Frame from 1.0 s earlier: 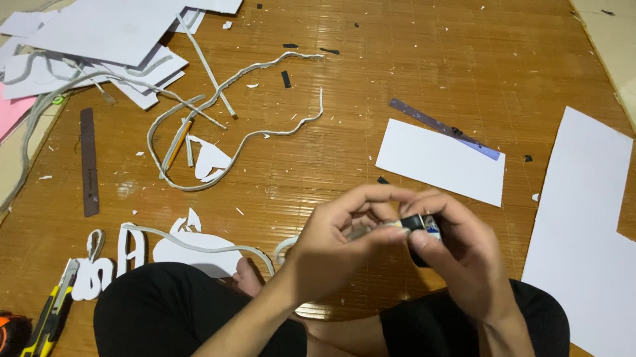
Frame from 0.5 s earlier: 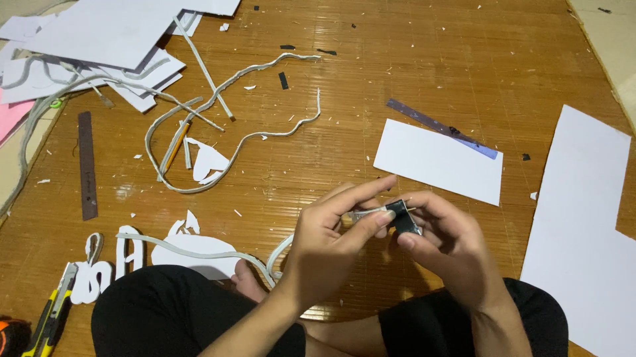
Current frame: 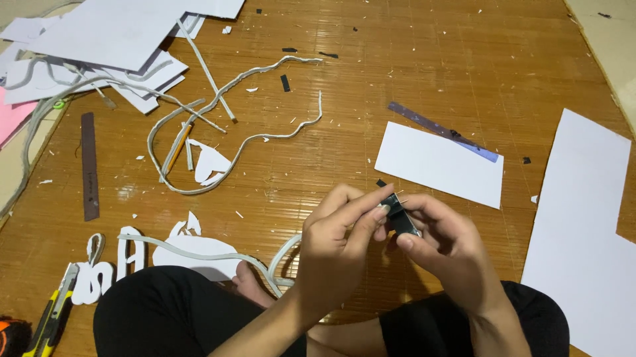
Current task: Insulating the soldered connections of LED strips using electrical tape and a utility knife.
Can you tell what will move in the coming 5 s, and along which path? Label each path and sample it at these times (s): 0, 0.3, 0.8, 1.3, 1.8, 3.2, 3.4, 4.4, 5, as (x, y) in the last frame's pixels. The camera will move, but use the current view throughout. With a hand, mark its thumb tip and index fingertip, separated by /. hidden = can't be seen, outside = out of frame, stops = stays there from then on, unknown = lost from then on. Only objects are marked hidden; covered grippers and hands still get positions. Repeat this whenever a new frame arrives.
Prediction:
black electrical tape roll: (403, 223) (401, 226) (406, 229) (403, 229) (408, 229) (426, 230) (424, 229) (421, 228) (419, 231)
long grey LED strip cord: (270, 276) (271, 277) (278, 282) (279, 270) (282, 256) (263, 239) (274, 239) (299, 263) (302, 269)
left hand: (380, 213)/(394, 192) (378, 213)/(387, 195) (382, 215)/(387, 205) (378, 212)/(381, 213) (376, 206)/(378, 206) (386, 225)/(386, 229) (387, 218)/(389, 228) (379, 212)/(389, 216) (378, 209)/(388, 210)
right hand: (400, 242)/(386, 213) (392, 243)/(381, 217) (398, 246)/(386, 219) (397, 251)/(386, 214) (408, 249)/(387, 221) (391, 228)/(394, 211) stops

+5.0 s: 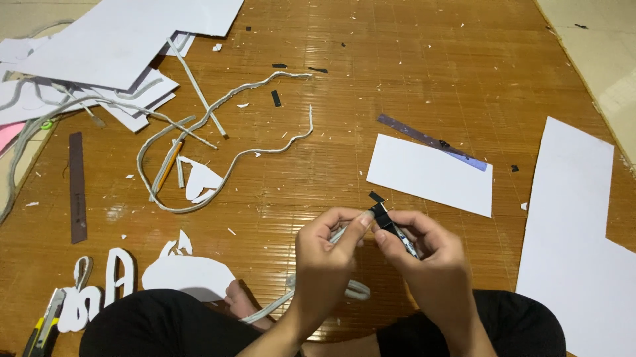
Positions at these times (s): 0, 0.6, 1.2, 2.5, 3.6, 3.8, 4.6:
long grey LED strip cord: (290, 285) (283, 297) (334, 307) (266, 265) (340, 295) (348, 300) (283, 243)
left hand: (364, 222)/(375, 223) (375, 233)/(379, 232) (362, 228)/(371, 213) (371, 232)/(381, 218) (365, 236)/(382, 200) (369, 248)/(385, 213) (361, 223)/(376, 206)
right hand: (380, 239)/(375, 224) (387, 223)/(380, 224) (377, 239)/(372, 226) (385, 245)/(383, 223) (377, 255)/(383, 220) (379, 258)/(390, 210) (377, 250)/(398, 206)

